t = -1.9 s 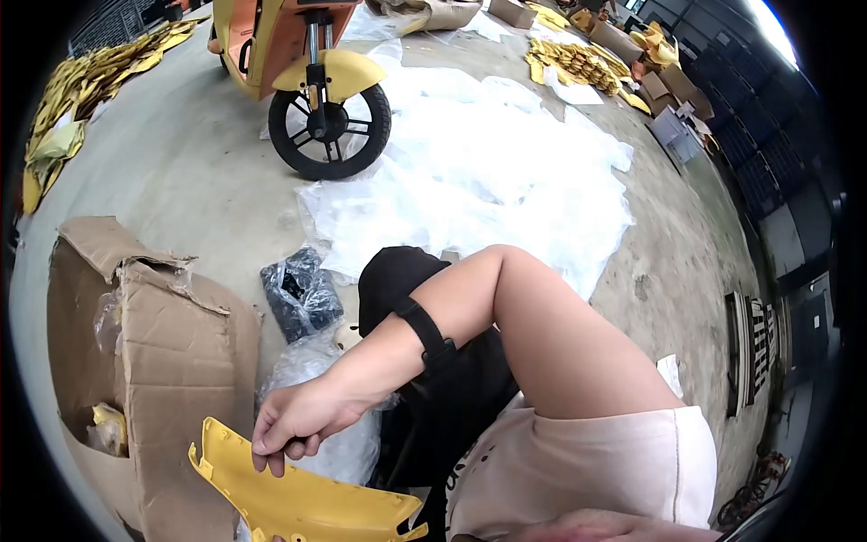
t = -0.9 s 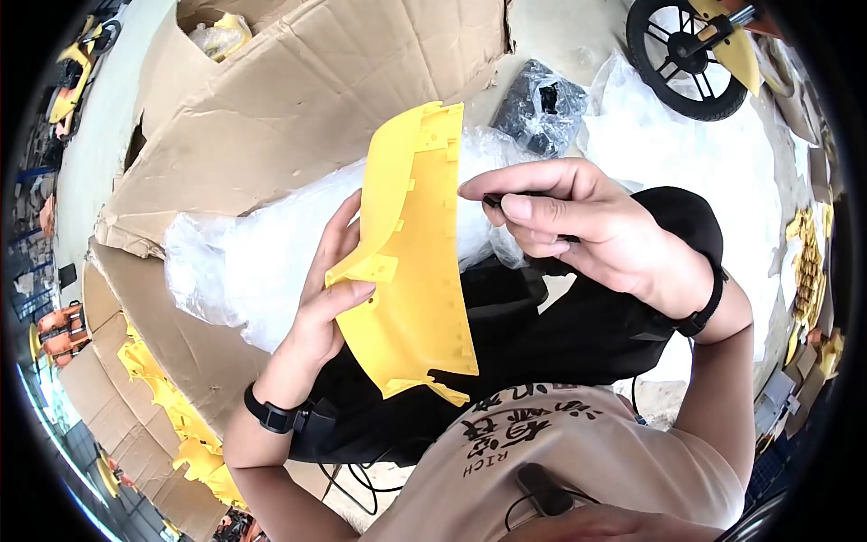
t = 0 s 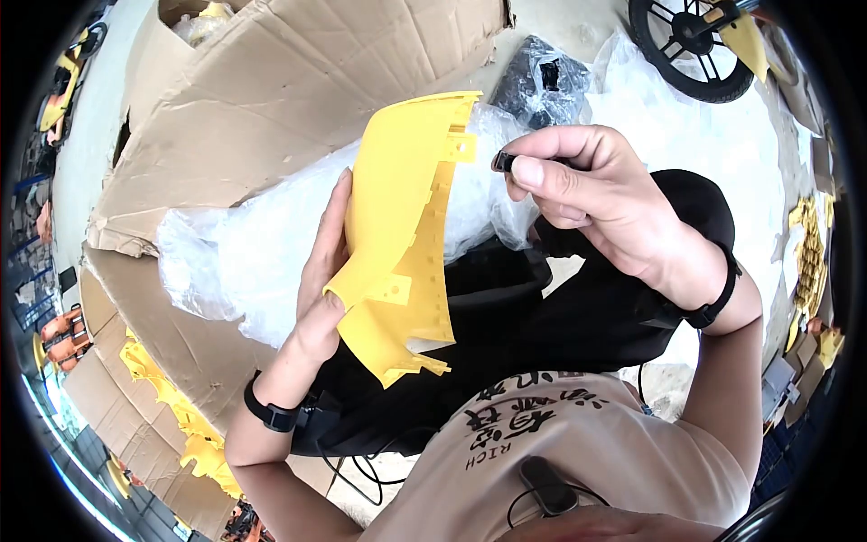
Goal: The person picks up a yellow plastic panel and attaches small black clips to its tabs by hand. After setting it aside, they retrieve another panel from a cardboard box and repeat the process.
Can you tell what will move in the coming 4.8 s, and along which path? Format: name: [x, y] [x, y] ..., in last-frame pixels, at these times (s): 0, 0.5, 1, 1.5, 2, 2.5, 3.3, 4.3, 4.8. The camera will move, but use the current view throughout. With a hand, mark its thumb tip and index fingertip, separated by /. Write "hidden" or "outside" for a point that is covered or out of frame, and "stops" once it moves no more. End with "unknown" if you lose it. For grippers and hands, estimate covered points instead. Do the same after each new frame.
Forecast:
yellow plastic panel: [400, 233] [408, 237] [416, 242] [427, 253] [429, 273] [423, 267] [393, 225] [393, 210] [393, 208]
handful of small black clips: [549, 165] [560, 167] [566, 168] [561, 174] [547, 205] [542, 211] [533, 254] hidden hidden
small black clip: [504, 163] [505, 165] [504, 174] [495, 170] [462, 131] [456, 125] [435, 103] [454, 102] hidden
small black clip: hidden hidden hidden hidden hidden hidden [470, 235] [462, 260] [464, 251]
left hand: [362, 282]/[347, 170] [375, 288]/[356, 175] [390, 293]/[385, 189] [403, 294]/[397, 193] [401, 308]/[399, 189] [381, 298]/[381, 183] [395, 270]/[336, 176] [392, 241]/[324, 178] [401, 244]/[331, 175]
right hand: [523, 163]/[500, 160] [522, 159]/[509, 172] [522, 176]/[512, 178] [517, 168]/[503, 182] [517, 161]/[469, 165] [527, 170]/[472, 189] [480, 221]/[453, 228] [476, 240]/[481, 267] [480, 228]/[485, 260]

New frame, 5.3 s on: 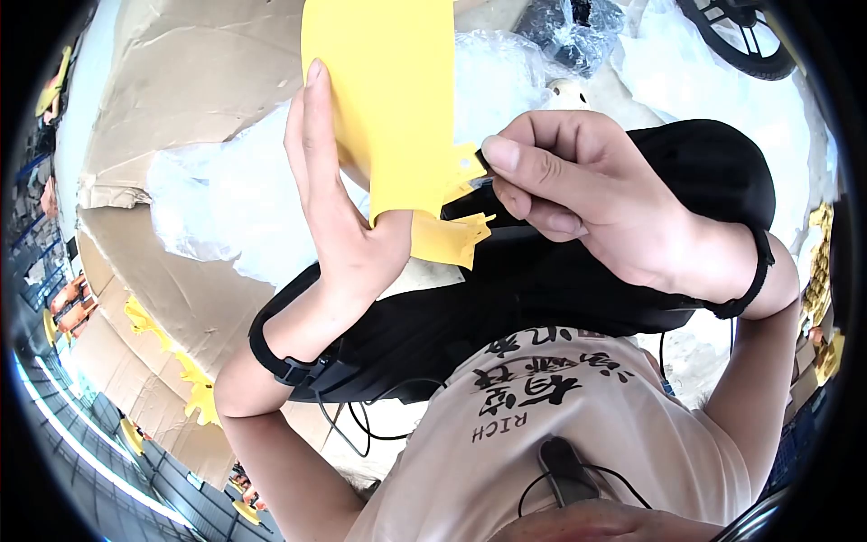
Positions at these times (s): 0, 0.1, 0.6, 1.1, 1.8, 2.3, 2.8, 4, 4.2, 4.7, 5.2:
yellow plastic panel: [396, 108] [399, 110] [405, 115] [395, 108] [417, 126] [394, 131] [390, 144] [425, 204] [430, 211] [439, 219] [447, 223]
handful of small black clips: hidden hidden hidden hidden hidden [568, 206] [520, 147] [531, 173] [529, 187] [529, 193] [525, 200]
small black clip: hidden hidden hidden hidden hidden hidden hidden [518, 338] [528, 321] hidden hidden
small black clip: [484, 160] [483, 168] [491, 161] [483, 147] [460, 194] [429, 144] [432, 130] [429, 56] [401, 94] [405, 89] [420, 93]
small black clip: hidden hidden hidden hidden hidden hidden hidden [492, 181] [490, 203] [471, 219] [467, 232]
left hand: [403, 159]/[320, 70] [399, 159]/[320, 66] [404, 167]/[328, 69] [399, 153]/[308, 67] [405, 161]/[327, 66] [373, 177]/[338, 77] [376, 178]/[341, 77] [396, 164]/[402, 131] [385, 149]/[407, 145] [388, 150]/[420, 157] [401, 157]/[430, 164]
right hand: [503, 137]/[503, 176] [503, 144]/[502, 178] [507, 134]/[515, 172] [508, 123]/[512, 164] [487, 168]/[482, 212] [510, 149]/[450, 140] [515, 150]/[463, 137] [501, 183]/[470, 169] [499, 202]/[475, 188] [481, 215]/[475, 212] [477, 225]/[472, 218]

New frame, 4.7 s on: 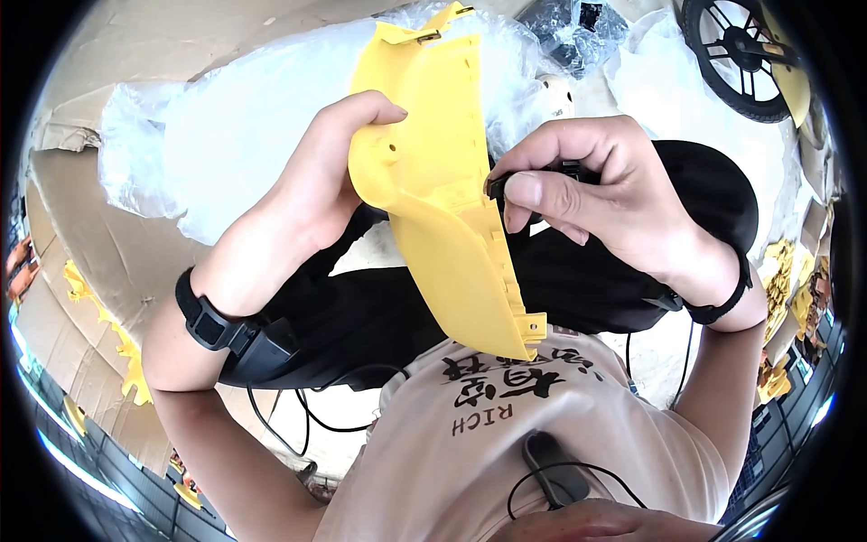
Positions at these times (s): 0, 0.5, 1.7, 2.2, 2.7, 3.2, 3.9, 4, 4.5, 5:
yellow plastic panel: [436, 187] [445, 193] [441, 190] [462, 193] [445, 148] [440, 151] [418, 146] [419, 147] [393, 134] [377, 131]
handful of small black clips: [569, 171] [565, 178] [537, 184] [551, 181] [568, 178] [585, 175] [604, 123] [603, 125] [633, 142] [612, 178]
small black clip: [428, 37] [444, 45] [435, 49] hidden hidden hidden [333, 21] [319, 22] [269, 26] [263, 26]
small black clip: [496, 188] [491, 202] [465, 206] [467, 234] [462, 174] [474, 153] [405, 146] [385, 145] [335, 131] [337, 137]
small black clip: hidden hidden hidden hidden hidden hidden [554, 116] [556, 114] [557, 145] [539, 206]
left hand: [396, 97]/[422, 116] [409, 108]/[432, 125] [401, 110]/[434, 122] [412, 127]/[447, 132] [379, 110]/[417, 97] [377, 108]/[415, 94] [342, 94]/[393, 97] [332, 93]/[379, 94] [300, 89]/[333, 85] [285, 90]/[311, 83]
right hand: [514, 184]/[497, 182] [510, 196]/[494, 188] [481, 207]/[475, 199] [495, 221]/[469, 223] [511, 131]/[473, 155] [553, 104]/[521, 108] [578, 109]/[528, 101] [590, 101]/[528, 92] [582, 128]/[559, 147] [559, 195]/[549, 205]

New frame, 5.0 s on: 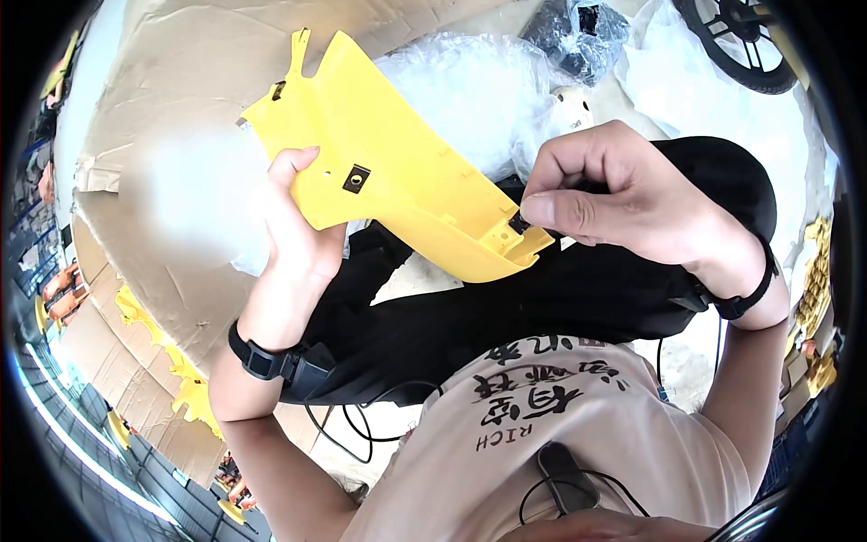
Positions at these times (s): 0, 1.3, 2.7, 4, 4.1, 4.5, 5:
yellow plastic panel: [390, 169] [396, 164] [105, 390] hidden hidden hidden hidden
small black clip: [356, 179] [365, 165] [95, 385] hidden hidden hidden hidden
small black clip: [519, 222] [499, 233] hidden hidden hidden hidden hidden
large torn cardboard box: [224, 61] [224, 61] [224, 61] outside outside outside outside
left hand: [306, 143]/[329, 134] [311, 145]/[331, 127] [119, 406]/[110, 385] [333, 131]/[339, 74] [334, 135]/[335, 68] outside outside
right hand: [531, 210]/[533, 220] [510, 204]/[503, 233] [543, 54]/[509, 57] [561, 2]/outside [549, 41]/outside [554, 63]/outside [556, 20]/outside

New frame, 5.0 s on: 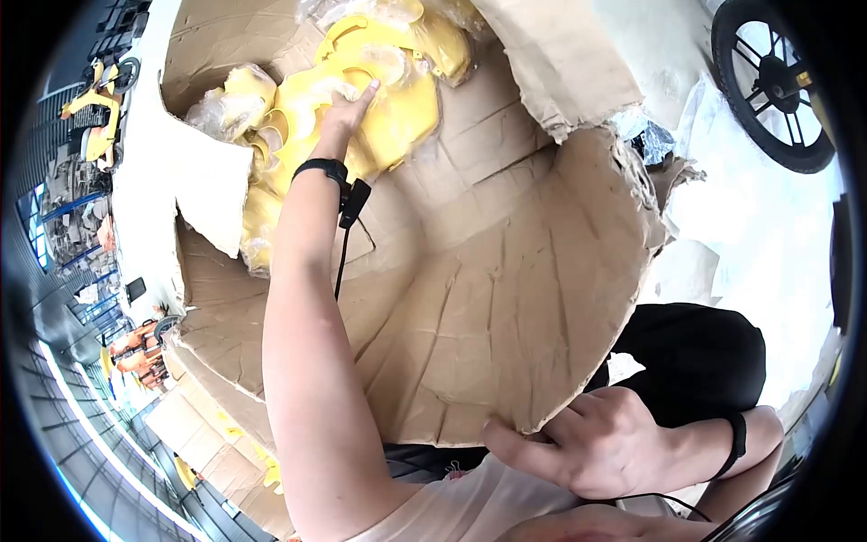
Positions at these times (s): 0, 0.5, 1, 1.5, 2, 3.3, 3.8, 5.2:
large torn cardboard box: [420, 230] [412, 225] [413, 224] [413, 234] [410, 231] [364, 173] [226, 143] [327, 279]
wrapped stack of yellow panels: [368, 111] [423, 91] [420, 86] [420, 91] [419, 90] [38, 326] outside [509, 291]
left hand: [375, 80]/[336, 91] [429, 52]/[412, 67] [424, 75]/[379, 85] [469, 87]/[431, 92] [451, 89]/[421, 97] unknown
right hand: [549, 443]/[495, 417] [544, 449]/[497, 425] [546, 448]/[496, 416] [546, 452]/[497, 418] [543, 454]/[492, 421] [524, 432]/[473, 413] unknown

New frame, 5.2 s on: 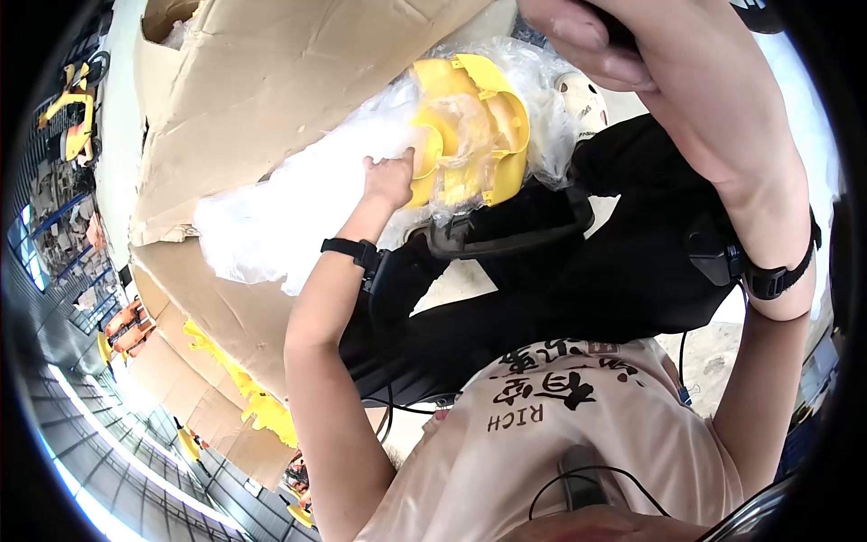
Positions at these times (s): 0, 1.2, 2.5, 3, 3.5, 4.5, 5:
handful of small black clips: [612, 30] hidden [495, 168] [474, 155] hidden hidden [516, 115]
small black clip: hidden hidden hidden [441, 144] [451, 103] [465, 127] [475, 142]
wrapped stack of yellow panels: [463, 133] [414, 160] [414, 160] [414, 160] [414, 160] hidden hidden
yellow plastic panel: hidden [395, 230] [405, 202] [390, 205] [394, 203] [417, 212] [425, 219]
left hand: [403, 179]/[415, 157] [331, 259]/[324, 268] [372, 243]/[346, 163] [367, 252]/[340, 158] [374, 257]/[329, 156] [390, 289]/[365, 170] [389, 288]/[373, 173]
right hand: outside [518, 284]/[508, 267] [463, 117]/[428, 143] [445, 112]/[421, 147] [464, 99]/[438, 103] [470, 127]/[467, 135] [484, 138]/[482, 142]

